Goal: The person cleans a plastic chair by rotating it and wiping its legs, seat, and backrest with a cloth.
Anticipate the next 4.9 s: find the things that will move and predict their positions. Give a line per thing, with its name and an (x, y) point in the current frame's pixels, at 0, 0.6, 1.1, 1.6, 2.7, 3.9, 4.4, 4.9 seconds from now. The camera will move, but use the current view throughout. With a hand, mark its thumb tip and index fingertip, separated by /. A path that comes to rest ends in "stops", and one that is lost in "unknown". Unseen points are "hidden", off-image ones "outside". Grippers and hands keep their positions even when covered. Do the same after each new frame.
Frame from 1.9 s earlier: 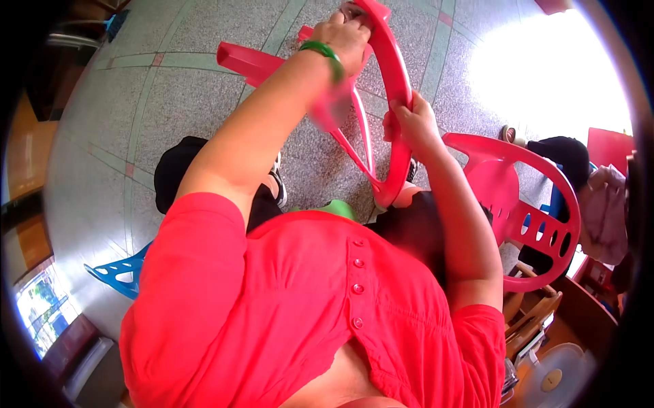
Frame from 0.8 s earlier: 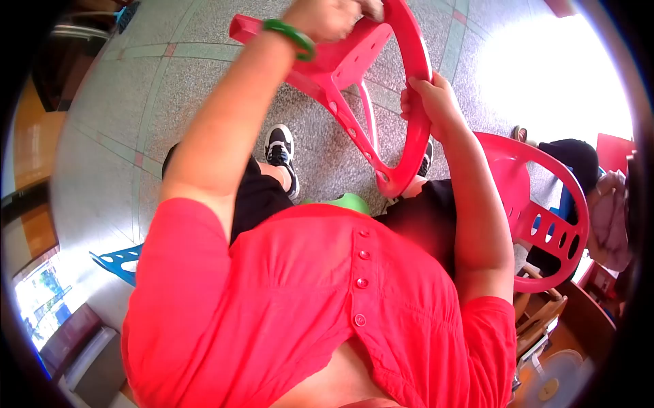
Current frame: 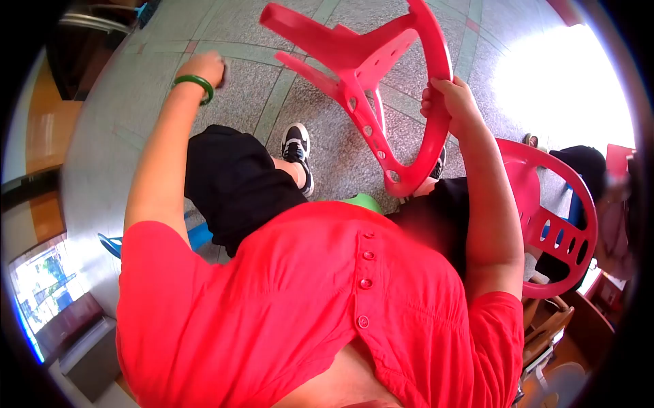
small red plastic chair: (363, 71) (366, 69) (367, 61) (365, 70) (378, 65) (381, 69) (383, 78) (398, 60)
grey-beige cleaning cloth: (224, 71) (252, 30) (276, 2) (276, 22) (362, 155) (388, 140) (423, 28) (380, 62)
left hand: (224, 65)/(221, 63) outside (269, 26)/(277, 19) (258, 6)/outside (360, 135)/(374, 132) (397, 131)/(398, 128) (433, 38)/(440, 38) (354, 75)/(370, 57)
right hand: (432, 80)/(432, 81) (446, 78)/(443, 84) (441, 69)/(440, 73) (439, 75)/(437, 80) (444, 80)/(440, 84) (434, 86)/(430, 87) (431, 88)/(426, 83) (438, 80)/(434, 81)

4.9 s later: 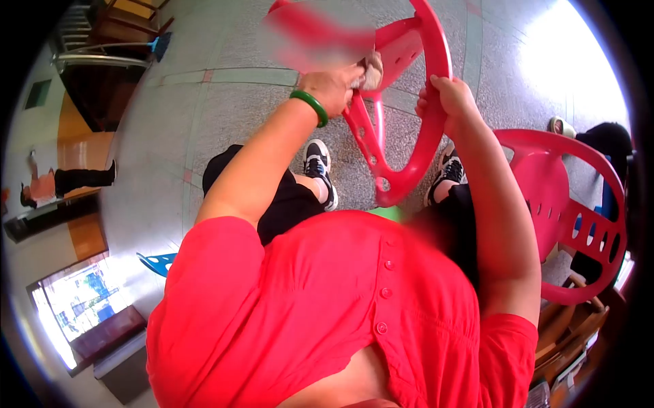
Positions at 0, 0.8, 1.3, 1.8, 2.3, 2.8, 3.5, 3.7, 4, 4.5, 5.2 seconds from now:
small red plastic chair: (386, 66) (353, 71) (377, 65) (357, 84) (379, 75) (393, 52) (395, 57) (378, 55) (376, 53) (383, 54) (374, 70)
grey-beige cleaning cloth: (370, 71) (266, 38) (348, 52) (381, 164) (324, 95) (366, 64) (365, 66) (357, 103) (354, 133) (354, 125) (333, 160)
left hand: (347, 90)/(360, 69) (251, 41)/(261, 22) (348, 70)/(351, 47) (372, 170)/(394, 156) (321, 91)/(322, 78) (348, 77)/(369, 62) (355, 88)/(373, 72) (358, 130)/(375, 116) (338, 152)/(354, 134) (364, 127)/(371, 113) (324, 180)/(331, 164)
right hand: (431, 78)/(428, 81) (427, 74)/(428, 79) (432, 70)/(432, 74) (415, 78)/(410, 77) (437, 75)/(428, 79) (438, 63)/(430, 65) (446, 67)/(439, 69) (439, 62)/(434, 64) (431, 60)/(426, 60) (428, 74)/(418, 80) (428, 82)/(413, 83)

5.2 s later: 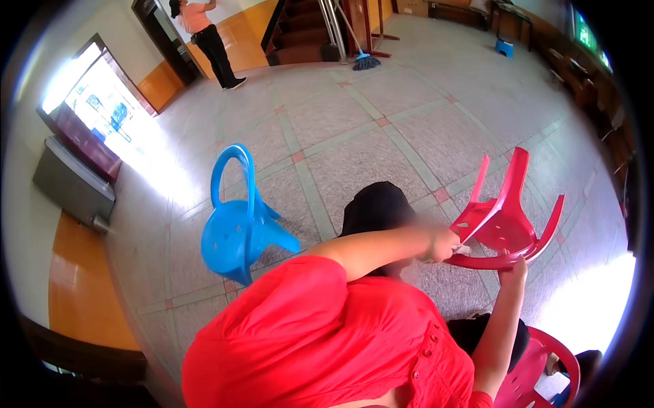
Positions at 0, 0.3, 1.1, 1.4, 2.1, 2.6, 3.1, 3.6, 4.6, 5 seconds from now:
small red plastic chair: (501, 224) (498, 231) (517, 247) (515, 247) (509, 233) (505, 231) (500, 244) (519, 220) (506, 234) (522, 242)
grey-beige cleaning cloth: (460, 248) (465, 246) (515, 248) (550, 244) (508, 257) (445, 245) (532, 240) (536, 261) (454, 237) (489, 216)
left hand: (446, 253)/(452, 250) (456, 251)/(461, 249) (527, 237)/(526, 239) (548, 244)/(548, 243) (491, 263)/(497, 267) (440, 241)/(443, 243) (546, 229)/(542, 230) (534, 260)/(538, 255) (452, 233)/(460, 221) (478, 241)/(484, 238)
right hand: (521, 252)/(512, 248) (508, 263)/(503, 262) (526, 281)/(516, 268) (527, 274)/(517, 262) (519, 270)/(518, 257) (528, 260)/(526, 251) (525, 259)/(523, 245) (540, 267)/(532, 240) (525, 278)/(522, 266) (521, 264)/(514, 259)

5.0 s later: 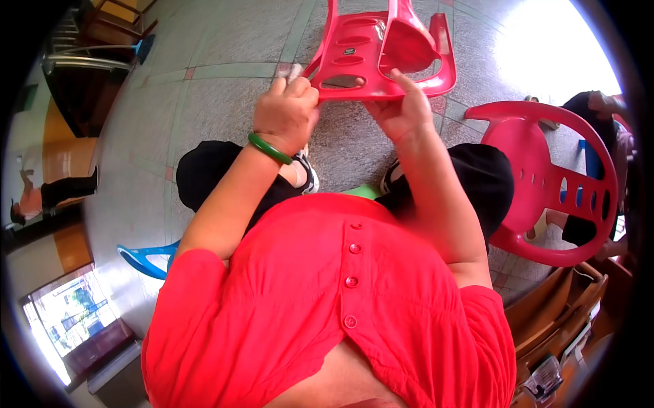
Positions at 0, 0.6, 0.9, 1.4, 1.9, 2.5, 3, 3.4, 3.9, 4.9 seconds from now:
small red plastic chair: (373, 51) (336, 60) (340, 69) (350, 73) (357, 68) (353, 71) (348, 74) (353, 71) (339, 62) (337, 68)
grey-beige cleaning cloth: (294, 73) (331, 97) (384, 166) (274, 60) (322, 54) (341, 74) (362, 98) (326, 79) (308, 28) (323, 92)
left hand: (312, 107)/(312, 98) (353, 131)/(349, 123) (390, 142)/(390, 126) (276, 31)/(273, 34) (315, 59)/(316, 52) (335, 89)/(327, 88) (408, 117)/(397, 108) (324, 49)/(327, 49) (319, 40)/(316, 37) (334, 120)/(347, 102)
right hand: (398, 73)/(388, 72) (415, 59)/(394, 63) (423, 75)/(415, 79) (450, 62)/(438, 69) (448, 59)/(443, 63) (443, 63)/(439, 65) (440, 68)/(437, 70) (438, 66)/(435, 68) (422, 58)/(418, 58) (418, 66)/(414, 71)

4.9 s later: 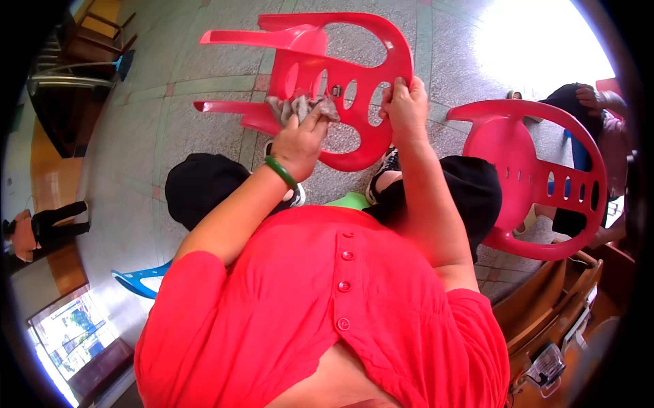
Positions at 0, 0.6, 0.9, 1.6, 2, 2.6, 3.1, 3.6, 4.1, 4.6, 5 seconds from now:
small red plastic chair: (315, 84) (327, 74) (331, 71) (317, 82) (321, 81) (319, 79) (315, 80) (311, 85) (312, 77) stops
grey-beige cleaning cloth: (302, 109) (299, 76) (314, 54) (301, 128) (305, 128) (306, 126) (300, 134) (248, 110) (277, 64) (310, 108) (333, 118)
left hand: (315, 137)/(327, 118) (297, 69)/(302, 57) (304, 70)/(313, 54) (295, 122)/(303, 112) (299, 120)/(303, 109) (300, 121)/(302, 107) (300, 119)/(304, 102) (254, 96)/(256, 88) (273, 80)/(275, 69) (314, 127)/(317, 124) (314, 109)/(328, 97)
right hand: (398, 76)/(394, 82) (389, 77)/(388, 78) (395, 79)/(393, 80) (390, 83)/(389, 84) (392, 83)/(390, 83) (391, 82)/(389, 82) (391, 81)/(390, 82) (400, 66)/(396, 70) (401, 73)/(400, 77) (386, 81)/(385, 88) (385, 86)/(382, 85)

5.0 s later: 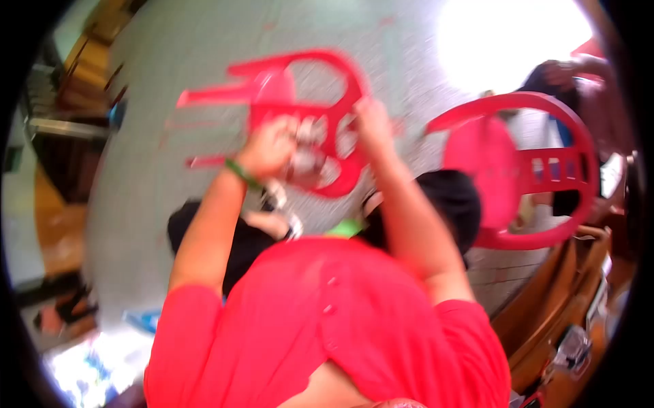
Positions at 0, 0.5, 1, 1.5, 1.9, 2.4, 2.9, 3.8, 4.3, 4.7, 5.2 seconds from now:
small red plastic chair: (286, 117) (285, 121) (293, 121) (297, 118) (283, 86) (281, 73) (291, 94) (292, 97) (297, 79) (304, 75) (317, 76)
grey-beige cleaning cloth: (307, 151) (256, 95) (352, 103) (342, 79) (334, 61) (334, 80) (333, 111) (289, 161) (315, 112) (327, 104) (289, 120)
left hand: (288, 145)/(300, 132) (262, 104)/(260, 98) (356, 127)/(356, 114) (325, 57)/(327, 56) (341, 84)/(345, 80) (328, 105)/(341, 97) (337, 141)/(351, 129) (293, 194)/(300, 169) (318, 140)/(321, 122) (333, 128)/(337, 113) (290, 144)/(303, 128)
right hand: (352, 113)/(351, 112) (367, 87)/(350, 85) (388, 95)/(368, 89) (360, 91)/(343, 87) (349, 101)/(333, 97) (333, 107)/(313, 111) (366, 107)/(348, 105) (378, 103)/(366, 96) (358, 90)/(333, 93) (366, 91)/(337, 94) (397, 97)/(373, 93)

